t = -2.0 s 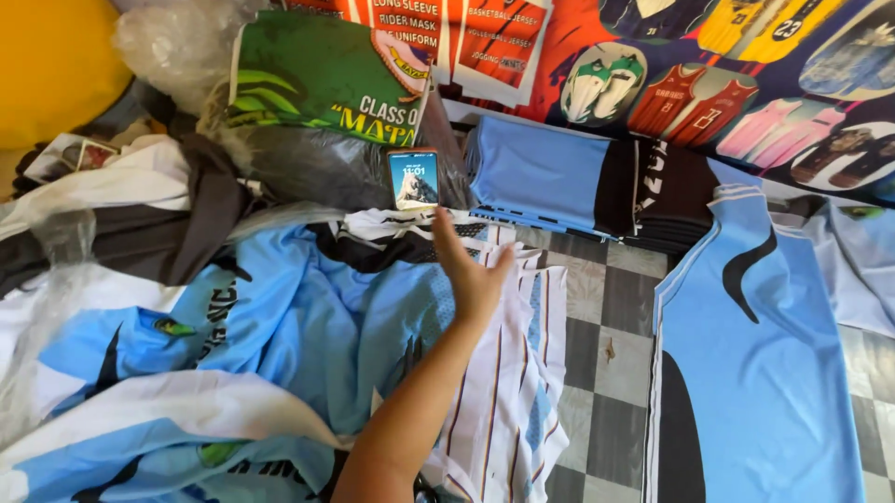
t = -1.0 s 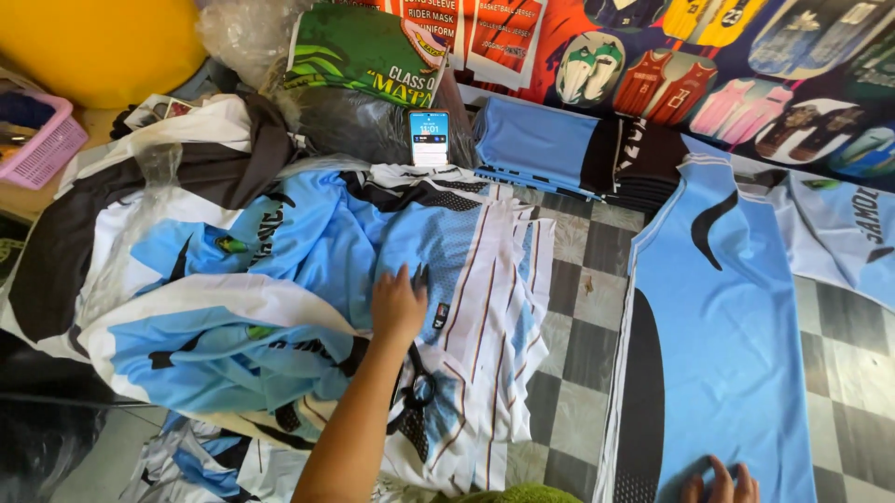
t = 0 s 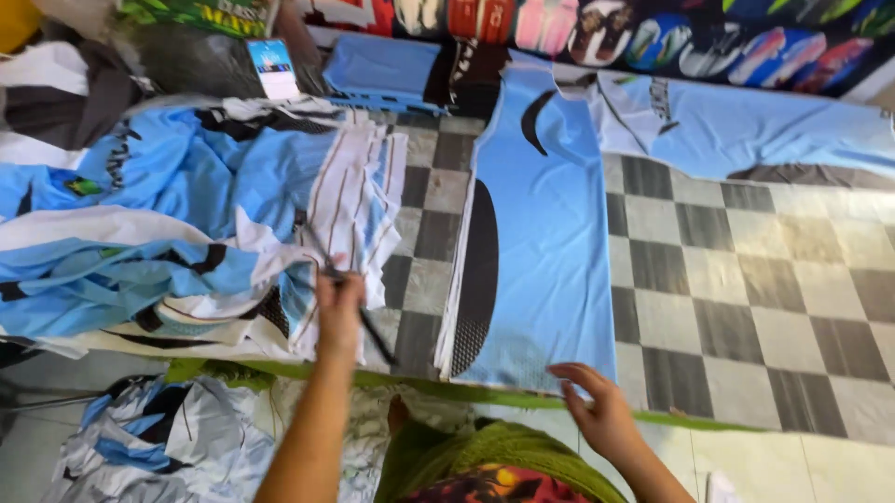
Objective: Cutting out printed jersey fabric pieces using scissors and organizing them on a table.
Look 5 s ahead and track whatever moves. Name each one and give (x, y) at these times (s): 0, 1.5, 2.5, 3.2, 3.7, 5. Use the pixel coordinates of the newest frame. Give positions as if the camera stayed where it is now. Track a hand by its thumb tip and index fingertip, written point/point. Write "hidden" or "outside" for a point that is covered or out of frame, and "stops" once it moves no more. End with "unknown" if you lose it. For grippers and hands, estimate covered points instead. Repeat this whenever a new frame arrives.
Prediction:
black scissors: (340, 281) (446, 343) (446, 314) (449, 303) (450, 283) (456, 266)
left hand: (356, 280)/(343, 259) (451, 274)/(457, 276) (460, 272)/(458, 270) (456, 266)/(454, 266) stops
right hand: (563, 383)/(549, 373) (465, 387)/(444, 398) (452, 334)/(444, 353) (459, 320)/(444, 341) (465, 303)/(442, 326) (468, 285)/(453, 311)

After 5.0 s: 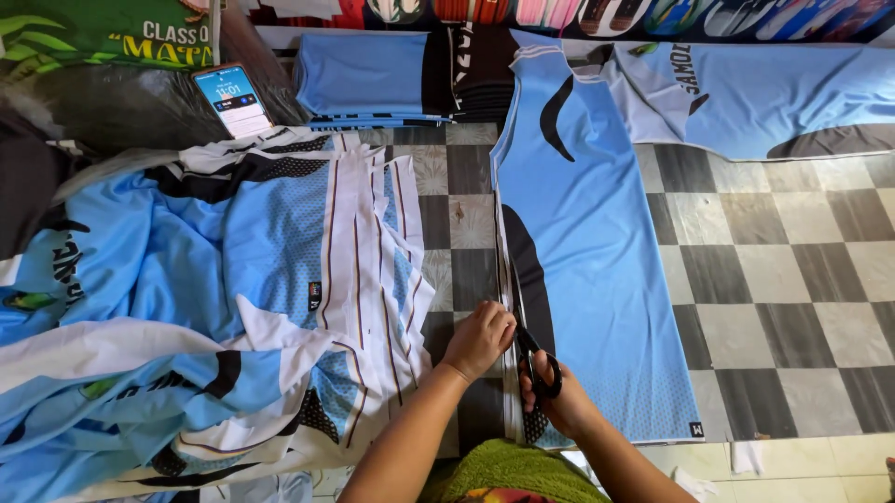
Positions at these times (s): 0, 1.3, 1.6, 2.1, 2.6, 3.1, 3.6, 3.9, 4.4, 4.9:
black scissors: (523, 333) (519, 305) (515, 290) (516, 279) (514, 275) (512, 259) (511, 244) (512, 239) (509, 223) (517, 272)
layered blue jersey panels with black swoosh: (587, 258) (584, 259) (580, 258) (580, 248) (579, 247) (575, 239) (578, 235) (581, 233) (581, 231) (581, 241)
left hand: (514, 323)/(509, 327) (513, 329)/(508, 327) (509, 333)/(506, 332) (512, 332)/(506, 333) (509, 334)/(505, 333) (506, 337)/(505, 336) (508, 338)/(506, 336) (513, 340)/(510, 338) (505, 340)/(504, 337) outside
right hand: (540, 351)/(523, 377) (533, 318)/(519, 352) (532, 304)/(515, 337) (532, 289)/(513, 314) (532, 283)/(518, 306) (537, 266)/(513, 291) (536, 249)/(512, 277) (536, 243)/(512, 270) (530, 227)/(512, 255) (523, 305)/(536, 303)

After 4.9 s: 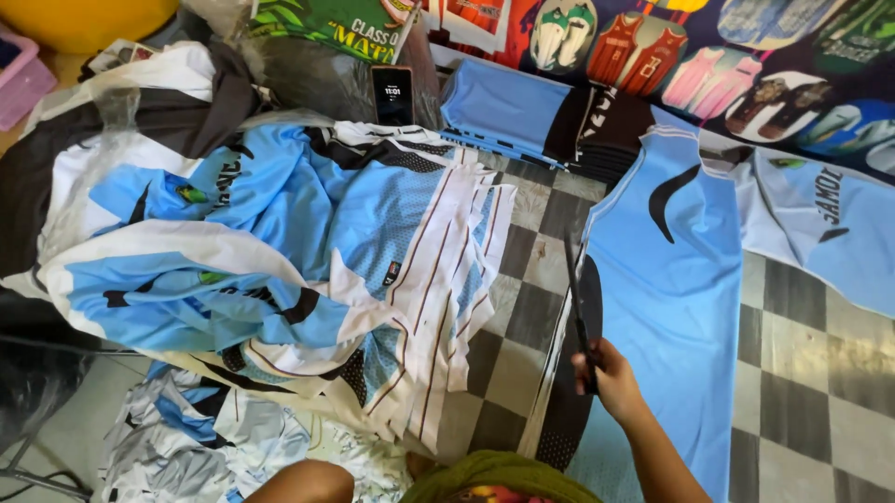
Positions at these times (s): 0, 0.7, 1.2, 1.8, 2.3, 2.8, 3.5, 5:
black scissors: (580, 324) (372, 272) (357, 292) stops
layered blue jersey panels with black swoosh: (657, 319) (645, 340) (648, 327) (660, 345) (662, 344) (665, 342) (666, 342) (651, 336)
left hand: (383, 476)/(371, 490) (378, 305)/(350, 276) (513, 435)/(516, 424) (536, 484)/(519, 478) (539, 485)/(535, 485) (544, 484)/(546, 481) (552, 469)/(546, 459) (460, 462)/(463, 439)
right hand: (575, 357)/(588, 361) (557, 396)/(557, 391) (559, 406)/(564, 403) (551, 413)/(548, 403) (567, 411)/(569, 413) (585, 375)/(572, 373) (636, 344)/(623, 342) (503, 385)/(479, 390)

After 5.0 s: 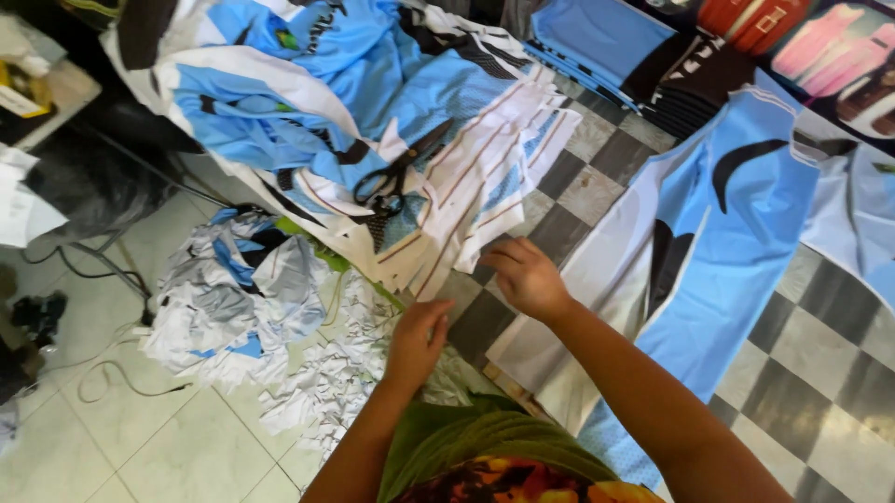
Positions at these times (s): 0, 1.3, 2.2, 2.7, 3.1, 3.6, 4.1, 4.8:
black scissors: (401, 165) (433, 291) (500, 466) (471, 469) (458, 460) (455, 451) (459, 432) (475, 440)
layered blue jersey panels with black swoosh: (678, 279) (678, 279) (655, 291) (656, 296) (657, 297) (651, 299) (653, 299) (653, 306)
left hand: (443, 318)/(452, 301) (441, 290)/(440, 297) (497, 353)/(486, 349) (495, 355)/(484, 352) (494, 364)/(482, 347) (493, 357)/(479, 350) (497, 356)/(492, 349) (492, 356)/(491, 351)
right hand: (503, 265)/(480, 260) (411, 344)/(429, 314) outside/(490, 497) outside outside/(448, 489) (441, 502)/(437, 479) (445, 478)/(435, 459) (461, 485)/(444, 465)

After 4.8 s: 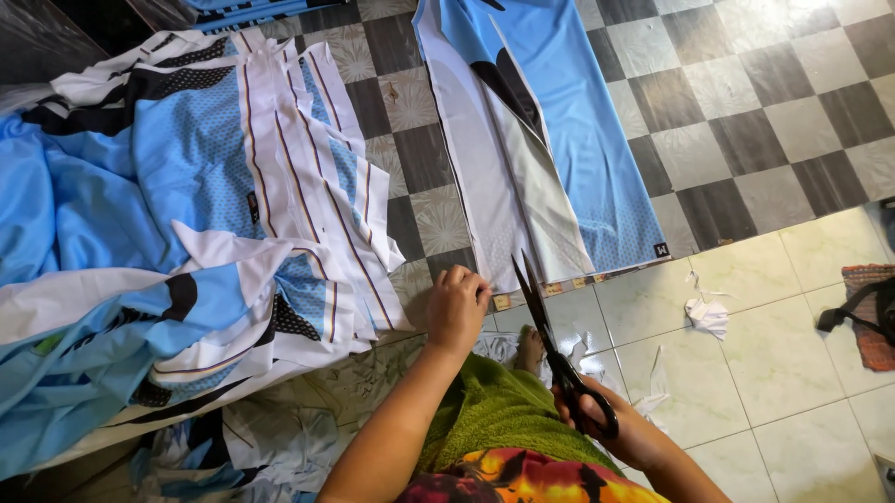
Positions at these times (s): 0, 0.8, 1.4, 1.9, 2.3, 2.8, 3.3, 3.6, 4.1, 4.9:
black scissors: (554, 358) (540, 360) (524, 353) (520, 348) (513, 328) (509, 314) (504, 315) (504, 300) (499, 292) (497, 254)
layered blue jersey panels with black swoosh: (536, 126) (538, 131) (537, 133) (533, 137) (527, 136) (520, 136) (517, 135) (519, 132) (520, 130) (538, 106)
left hand: (488, 291)/(483, 289) (491, 288)/(481, 280) (491, 289)/(485, 292) (488, 290)/(481, 295) (495, 293)/(490, 298) (494, 291)/(488, 296) (493, 293)/(486, 298) (495, 297)/(491, 299) (498, 304)/(495, 303) (486, 307)/(480, 309)
right hand: (587, 397)/(555, 398) (576, 401)/(555, 410) (552, 389)/(528, 389) (549, 387)/(526, 394) (537, 361)/(516, 370) (536, 348)/(510, 361) (524, 343)/(508, 357) (518, 317)/(505, 340) (507, 303)/(504, 329) (507, 266)/(504, 290)

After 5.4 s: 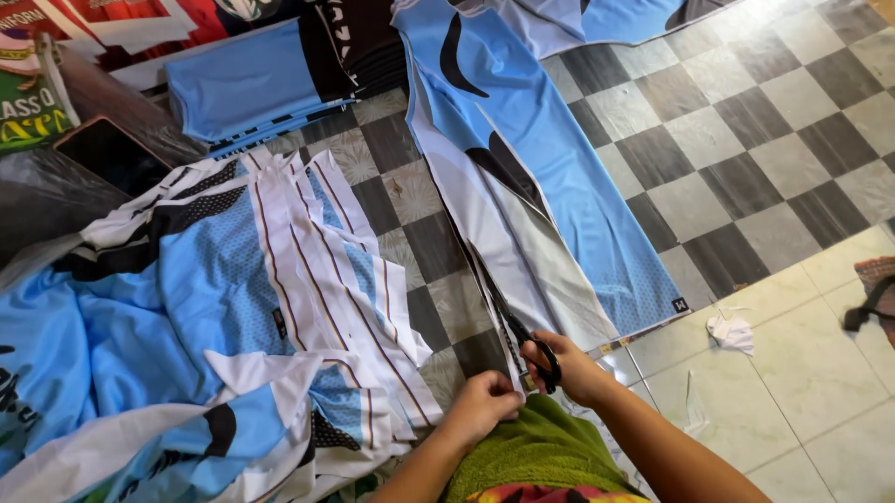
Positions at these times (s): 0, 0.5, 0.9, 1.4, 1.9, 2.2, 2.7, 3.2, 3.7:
black scissors: (512, 323) (499, 297) (487, 284) (484, 278) (469, 257) (472, 257) (466, 239) (462, 221) (457, 209)
layered blue jersey panels with black swoosh: (529, 193) (517, 185) (516, 185) (510, 181) (515, 182) (518, 184) stops
thin white fabric strip: (505, 349) (501, 343) (493, 339) (489, 345) (479, 334) (480, 332) (481, 329) (477, 322) (474, 316)
left hand: (523, 396)/(517, 395) (520, 401)/(510, 398) (505, 411)/(502, 406) (500, 413)/(495, 409) (493, 409)/(488, 405) (499, 415)/(493, 410) (504, 421)/(498, 418) (503, 426)/(496, 421) (504, 428)/(497, 425)
right hand: (523, 344)/(529, 359) (514, 316)/(510, 337) (502, 301)/(501, 322) (498, 292)/(494, 309) (499, 261)/(484, 299) (498, 262)/(487, 291) (487, 239)/(479, 273) (477, 220)/(473, 252) (467, 210)/(468, 236)

